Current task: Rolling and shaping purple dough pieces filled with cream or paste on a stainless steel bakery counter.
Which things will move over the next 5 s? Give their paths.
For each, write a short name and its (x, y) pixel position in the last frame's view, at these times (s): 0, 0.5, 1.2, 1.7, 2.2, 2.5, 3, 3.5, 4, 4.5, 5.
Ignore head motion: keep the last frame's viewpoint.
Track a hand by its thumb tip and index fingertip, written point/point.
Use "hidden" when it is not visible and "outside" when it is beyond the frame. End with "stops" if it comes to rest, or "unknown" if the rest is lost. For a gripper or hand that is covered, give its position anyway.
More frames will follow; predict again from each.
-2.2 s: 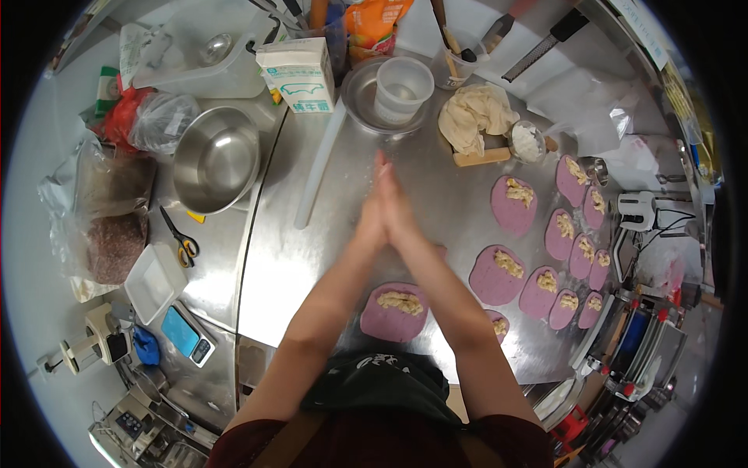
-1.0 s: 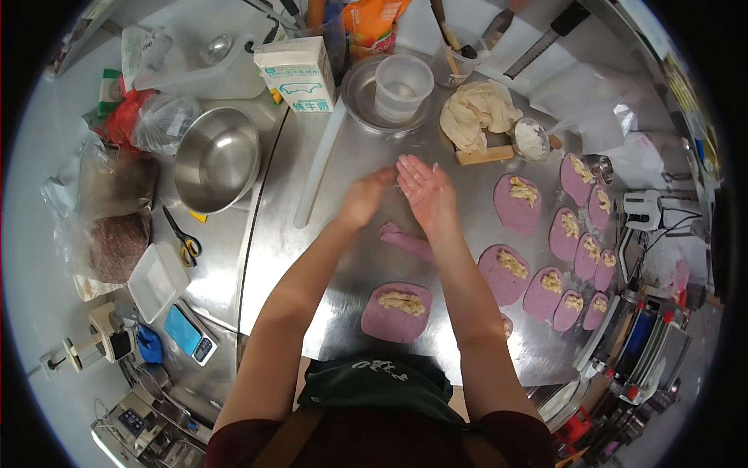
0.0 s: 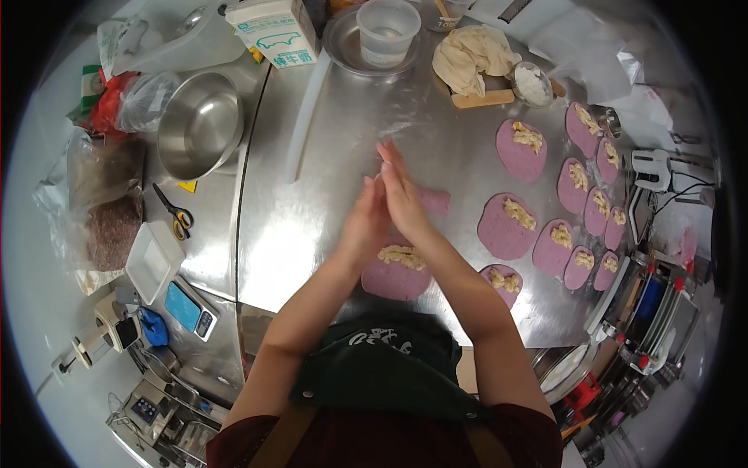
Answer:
rolled purple dough log: (430, 200) (398, 184) (384, 183) (382, 178) (387, 179) (393, 182) (397, 182) (398, 182) (399, 181) (409, 193) (407, 192)
left hand: (366, 174)/(391, 163) (378, 190)/(379, 172) (383, 187)/(384, 179) (375, 188)/(377, 180) (375, 192)/(375, 184) (382, 184)/(383, 177) (377, 179)/(376, 170) (368, 184)/(365, 174) (375, 192)/(372, 179) (382, 191)/(380, 185) (378, 192)/(380, 187)
right hand: (389, 164)/(381, 145) (391, 194)/(393, 175) (390, 182)/(390, 174) (385, 183)/(383, 172) (392, 192)/(389, 168) (395, 195)/(395, 181) (396, 193)/(394, 180) (391, 196)/(393, 180) (393, 193)/(395, 176) (386, 182)/(383, 175) (385, 180)/(383, 176)

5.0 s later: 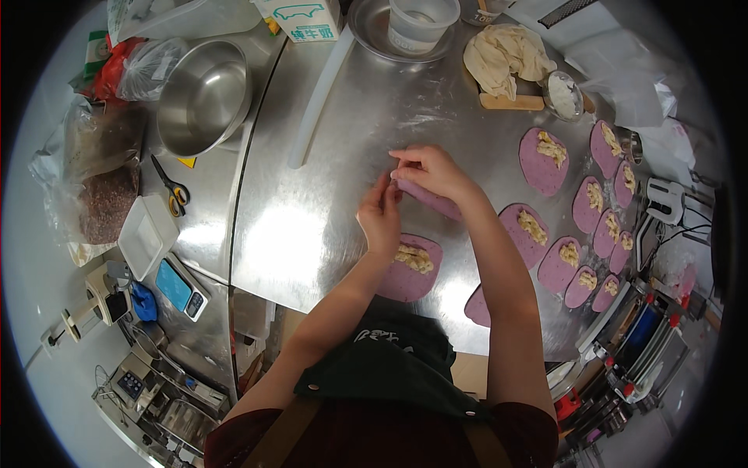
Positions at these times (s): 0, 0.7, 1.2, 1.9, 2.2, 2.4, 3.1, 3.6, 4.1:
rolled purple dough log: (428, 198) (427, 193) (440, 194) (401, 180) (398, 180) (399, 183) (409, 189) (415, 193) (423, 197)
left hand: (390, 185)/(392, 180) (393, 167)/(390, 149) (431, 203)/(443, 180) (389, 171)/(398, 161) (393, 178)/(401, 169) (396, 178)/(402, 172) (405, 180)/(409, 177) (412, 183)/(416, 179) (420, 187)/(423, 184)
right hand: (399, 173)/(397, 169) (469, 220)/(473, 210) (453, 218)/(442, 208) (418, 186)/(421, 176) (404, 182)/(407, 176) (406, 184)/(408, 179) (415, 188)/(417, 184) (426, 192)/(427, 190) (437, 197)/(438, 192)

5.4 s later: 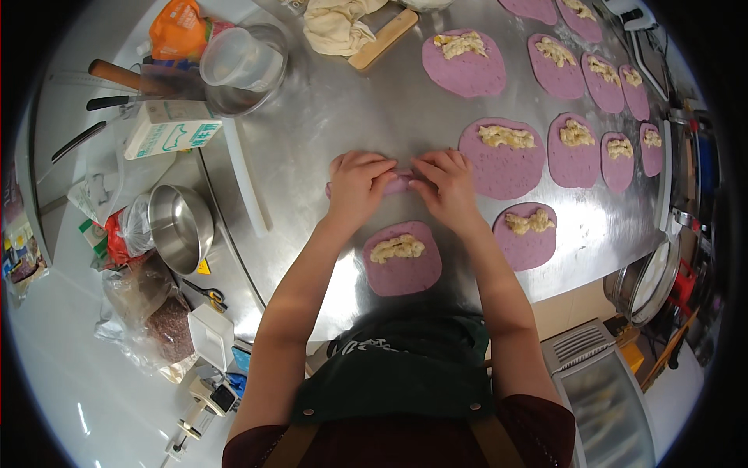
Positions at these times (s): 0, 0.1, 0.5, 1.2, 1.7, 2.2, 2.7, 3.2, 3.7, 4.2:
rolled purple dough log: (390, 185) (391, 184) (391, 184) (389, 184) (399, 184) (391, 183) (384, 183) (371, 186) (364, 188) (358, 190)
left hand: (391, 172)/(392, 168) (396, 174)/(398, 169) (392, 175)/(395, 166) (391, 176)/(396, 166) (397, 181)/(401, 175) (388, 177)/(392, 167) (378, 174)/(382, 168) (362, 173)/(366, 165) (355, 177)/(357, 173) (347, 182)/(349, 176)
right hand: (417, 183)/(416, 162) (415, 185)/(415, 164) (413, 191)/(420, 180) (409, 184)/(416, 167) (412, 189)/(415, 175) (411, 183)/(410, 170) (404, 179)/(406, 169) (393, 175)/(392, 168) (377, 175)/(379, 172) (367, 177)/(366, 175)

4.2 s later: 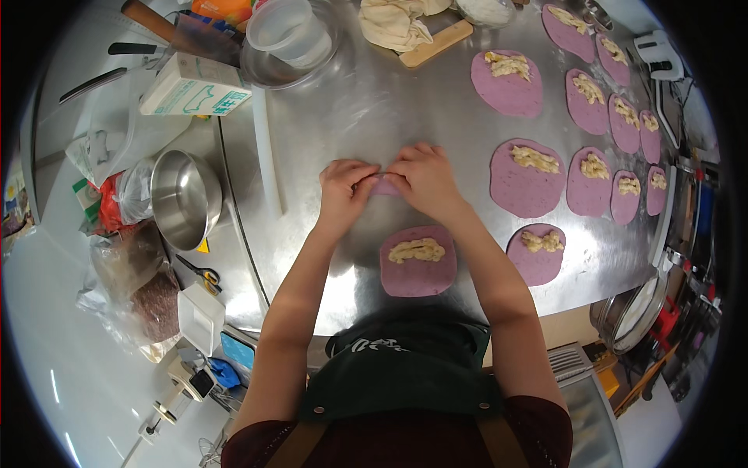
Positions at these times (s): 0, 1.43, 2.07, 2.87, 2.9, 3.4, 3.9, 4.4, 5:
rolled purple dough log: (383, 186) (375, 181) (395, 176) (413, 186) stops
left hand: (374, 176)/(376, 170) (365, 195)/(359, 182) (386, 195)/(374, 188) (375, 193)/(372, 185) (374, 194)/(371, 185) (375, 198)/(369, 188) (376, 194)/(373, 191) (373, 188)/(368, 181) (370, 185)/(369, 180)
right hand: (395, 175)/(393, 172) (373, 180)/(369, 169) (392, 187)/(380, 181) (379, 186)/(373, 183) (379, 187)/(374, 184) (382, 182)/(373, 180) (382, 183)/(372, 179) (383, 178)/(375, 176) (380, 174)/(375, 174)

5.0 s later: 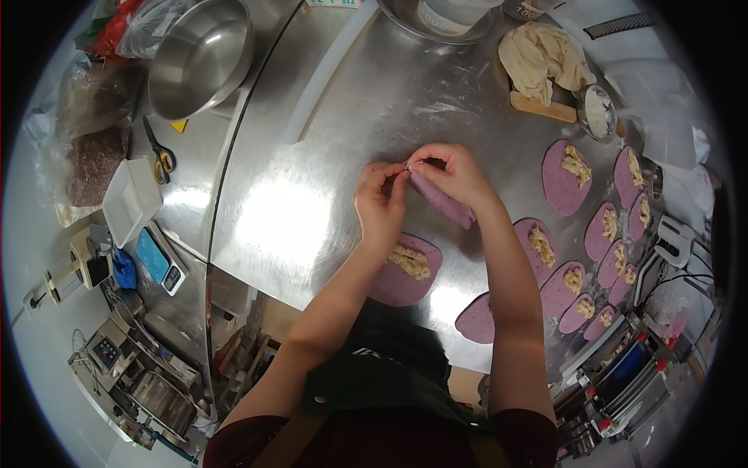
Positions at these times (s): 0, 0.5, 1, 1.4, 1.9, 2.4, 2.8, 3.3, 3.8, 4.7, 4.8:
rolled purple dough log: (442, 198) (442, 197) (443, 196) (442, 195) (439, 194) (434, 192) (433, 190) (436, 191) (429, 192) (428, 213) (428, 212)
left hand: (401, 171)/(403, 166) (402, 171)/(403, 165) (404, 171)/(404, 166) (405, 167)/(406, 158) (401, 170)/(401, 162) (383, 159)/(385, 146) (424, 184)/(423, 156) (415, 199)/(434, 179) (411, 202)/(440, 177) (413, 224)/(440, 199) (412, 224)/(437, 200)
right hand: (415, 168)/(410, 163) (417, 166)/(410, 163) (418, 167)/(412, 162) (417, 163)/(412, 158) (414, 163)/(411, 159) (429, 156)/(421, 142) (464, 248)/(456, 237) (461, 234)/(448, 220) (462, 238)/(455, 227) (465, 250)/(458, 241) (465, 250)/(458, 241)

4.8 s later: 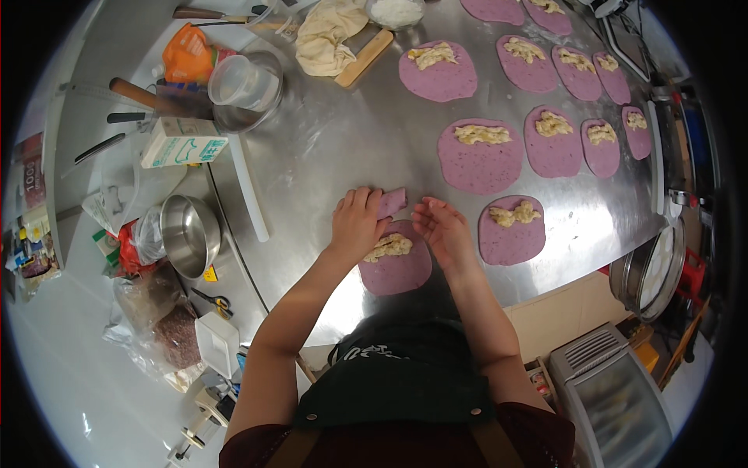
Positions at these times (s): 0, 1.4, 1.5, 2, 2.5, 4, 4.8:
rolled purple dough log: (385, 204) (415, 215) (418, 216) (430, 210) (419, 214) (417, 219) (414, 217)
left hand: (384, 220)/(380, 191) (410, 201)/(411, 181) (414, 199)/(415, 183) (420, 191)/(423, 176) (415, 195)/(413, 168) (411, 200)/(411, 173) (411, 171)/(422, 160)
right hand: (434, 202)/(425, 201) (415, 220)/(410, 193) (421, 221)/(415, 193) (435, 217)/(430, 192) (423, 221)/(420, 195) (417, 223)/(409, 200) (416, 221)/(408, 197)

